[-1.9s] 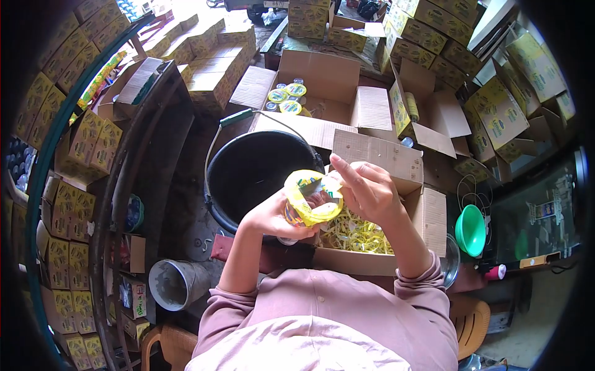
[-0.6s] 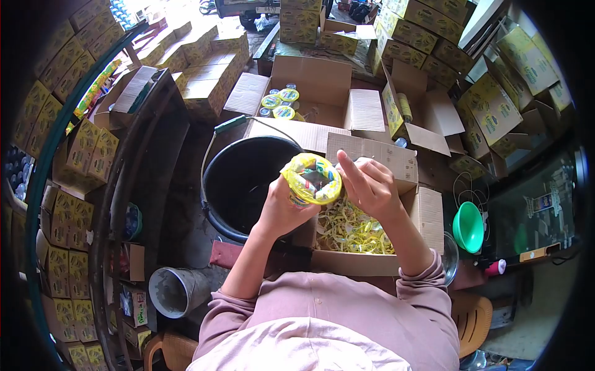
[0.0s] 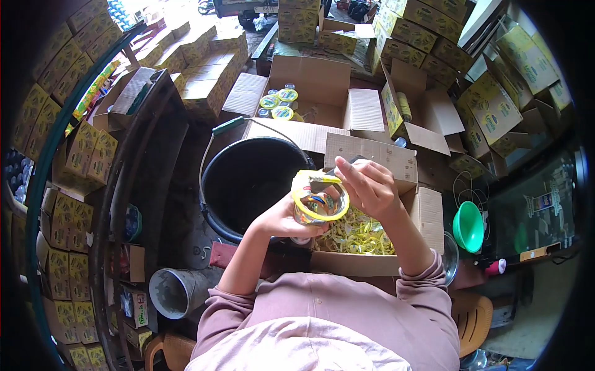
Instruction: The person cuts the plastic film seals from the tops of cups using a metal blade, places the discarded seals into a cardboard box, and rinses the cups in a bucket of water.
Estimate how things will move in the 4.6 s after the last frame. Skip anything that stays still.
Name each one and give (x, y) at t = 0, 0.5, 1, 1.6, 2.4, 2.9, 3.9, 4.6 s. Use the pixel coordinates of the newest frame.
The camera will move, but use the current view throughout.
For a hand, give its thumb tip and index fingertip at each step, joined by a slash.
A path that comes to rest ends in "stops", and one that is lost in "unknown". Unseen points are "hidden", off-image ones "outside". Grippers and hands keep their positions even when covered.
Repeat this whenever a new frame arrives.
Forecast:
clear plastic cup with yellow rim: (317, 199) (317, 193) (320, 191) (331, 208) (342, 228) (340, 221) (341, 224) (349, 198)
flat metal blade: (326, 183) (331, 177) (339, 174) (362, 185) (355, 208) (356, 205) (387, 195) (388, 197)
left hand: (321, 232)/(332, 200) (307, 220)/(317, 173) (327, 220)/(321, 170) (330, 239)/(339, 197) (328, 262)/(344, 254) (320, 249)/(345, 245) (309, 246)/(355, 240) (345, 214)/(350, 180)
right hand: (342, 181)/(337, 155) (344, 185)/(342, 176) (355, 185)/(345, 169) (360, 196)/(357, 177) (361, 208)/(361, 202) (371, 209)/(367, 200) (386, 194)/(389, 189) (403, 212)/(403, 198)

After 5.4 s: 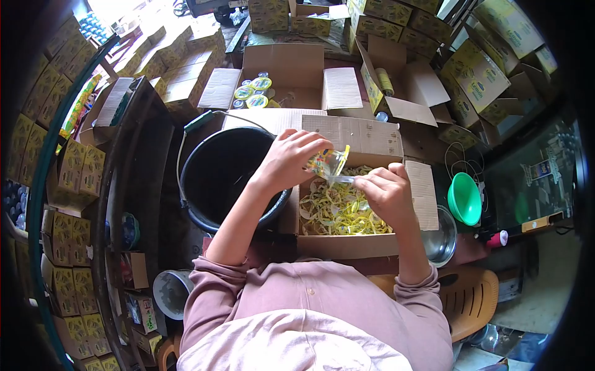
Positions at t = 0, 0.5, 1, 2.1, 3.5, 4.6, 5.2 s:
clear plastic cup with yellow rim: (326, 163) (329, 163) (322, 169) (263, 158) (246, 180) (268, 189) (281, 191)
flat metal blade: (345, 179) (349, 170) (363, 161) (301, 170) (275, 190) (280, 187) (286, 183)
left hand: (314, 167)/(329, 148) (321, 176)/(328, 149) (318, 185)/(320, 155) (278, 178)/(247, 143) (275, 188)/(226, 158) (290, 205)/(246, 160) (297, 204)/(263, 159)
right hand: (363, 187)/(359, 185) (364, 179)/(363, 173) (376, 176)/(376, 171) (326, 176)/(316, 167) (301, 194)/(293, 184) (304, 193)/(296, 184) (311, 184)/(301, 177)

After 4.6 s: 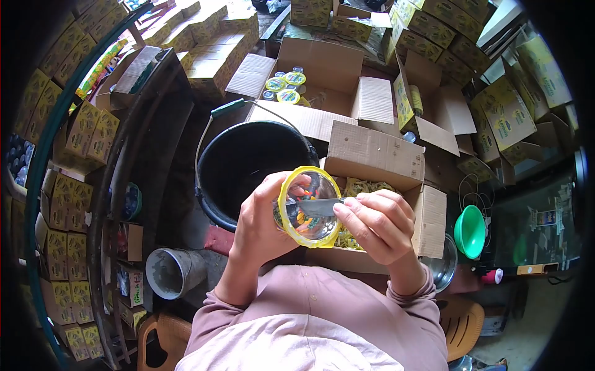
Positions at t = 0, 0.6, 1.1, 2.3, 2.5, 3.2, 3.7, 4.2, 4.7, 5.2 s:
clear plastic cup with yellow rim: (308, 207) (319, 210) (323, 206) (346, 225) (352, 234) (342, 215) (348, 213) (349, 220) (358, 227) (349, 214)
flat metal blade: (321, 207) (327, 203) (338, 206) (356, 215) (358, 215) (372, 206) (387, 217) (367, 217) (360, 216) (407, 191)
left hand: (323, 223)/(293, 174) (331, 224)/(309, 175) (333, 221)/(314, 172) (355, 245)/(346, 189) (357, 259)/(356, 197) (347, 251)/(354, 185) (355, 242)/(352, 178) (354, 247)/(353, 183) (362, 252)/(364, 189) (356, 247)/(349, 178)
right hand: (343, 217)/(340, 208) (351, 209)/(345, 201) (366, 213)/(360, 206) (376, 217)/(374, 210) (377, 215)/(375, 209) (375, 212)/(371, 203) (407, 218)/(407, 215) (390, 223)/(386, 215) (383, 222)/(378, 213) (400, 196)/(407, 186)

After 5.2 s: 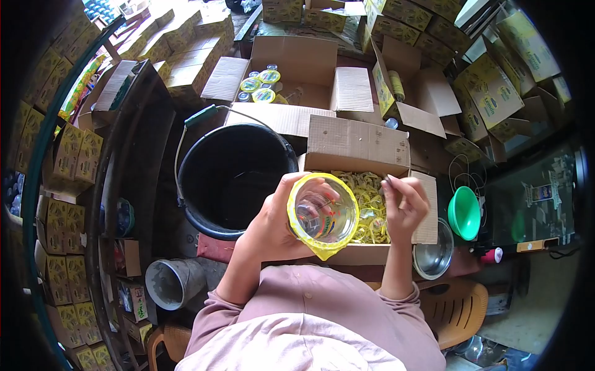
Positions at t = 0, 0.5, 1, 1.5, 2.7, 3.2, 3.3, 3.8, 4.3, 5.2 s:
clear plastic cup with yellow rim: (322, 213) (318, 197) (307, 187) (318, 193) (358, 224) (363, 219) (362, 221) (354, 219) (342, 195) (334, 194)
flat metal blade: (388, 182) (370, 180) (352, 190) (358, 184) (396, 196) (384, 196) (384, 192) (387, 165) (390, 165) (382, 175)
left hand: (333, 247)/(317, 176) (324, 228)/(306, 163) (317, 217)/(295, 161) (329, 221)/(310, 169) (357, 248)/(356, 201) (360, 243)/(364, 200) (362, 244)/(365, 202) (355, 245)/(358, 200) (342, 219)/(343, 175) (352, 217)/(333, 178)
right hand: (381, 187)/(386, 177) (373, 193)/(375, 181) (345, 202)/(356, 194) (352, 198)/(361, 191) (398, 216)/(396, 210) (387, 211)/(395, 209) (387, 207)/(395, 205) (389, 182)/(394, 181) (380, 182)/(391, 180) (372, 191)/(381, 186)

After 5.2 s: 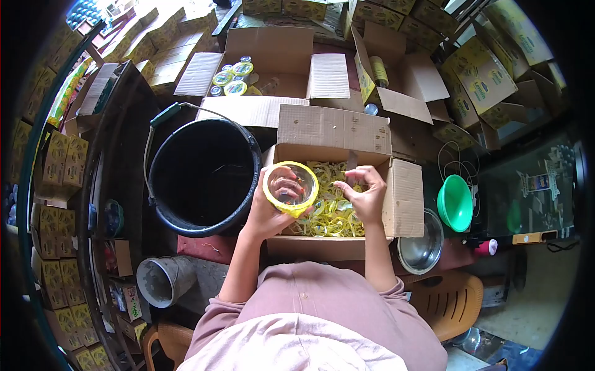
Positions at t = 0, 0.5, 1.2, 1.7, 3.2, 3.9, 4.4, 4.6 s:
clear plastic cup with yellow rim: (290, 187) (257, 188) (251, 193) (264, 197) (271, 196) (289, 186) stops
flat metal blade: (351, 164) (310, 180) (332, 162) (380, 169) (384, 180) (328, 184) (322, 183) (324, 178)
left hand: (312, 212)/(288, 170) (285, 205)/(254, 173) (279, 210)/(248, 179) (289, 213)/(261, 181) (292, 212)/(270, 180) (311, 205)/(284, 164) stops
right hand: (340, 182)/(351, 176) (282, 223)/(304, 179) (313, 185)/(331, 158) (345, 201)/(378, 168) (373, 192)/(381, 179) (328, 199)/(333, 186) (321, 198)/(325, 187) (321, 197)/(325, 186)

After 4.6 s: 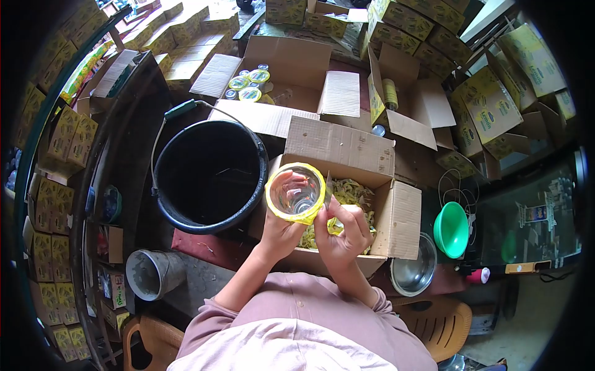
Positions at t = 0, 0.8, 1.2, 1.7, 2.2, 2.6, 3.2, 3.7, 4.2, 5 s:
clear plastic cup with yellow rim: (296, 192) (308, 206) (309, 209) (308, 207) (309, 211) (310, 212) (312, 218) (310, 206) (309, 210) (314, 215)
flat metal blade: (328, 189) (341, 187) (341, 189) (341, 195) stops
left hand: (315, 211)/(291, 174) (314, 231)/(308, 187) (316, 232)/(315, 191) (322, 232)/(310, 187) (318, 232)/(312, 192) (319, 236)/(317, 193) (321, 244)/(315, 199) (316, 233)/(314, 188) (321, 236)/(319, 194) (322, 242)/(323, 196)
right hand: (323, 208)/(329, 197) (339, 207)/(345, 192) (340, 209)/(346, 194) (338, 214)/(343, 202) stops

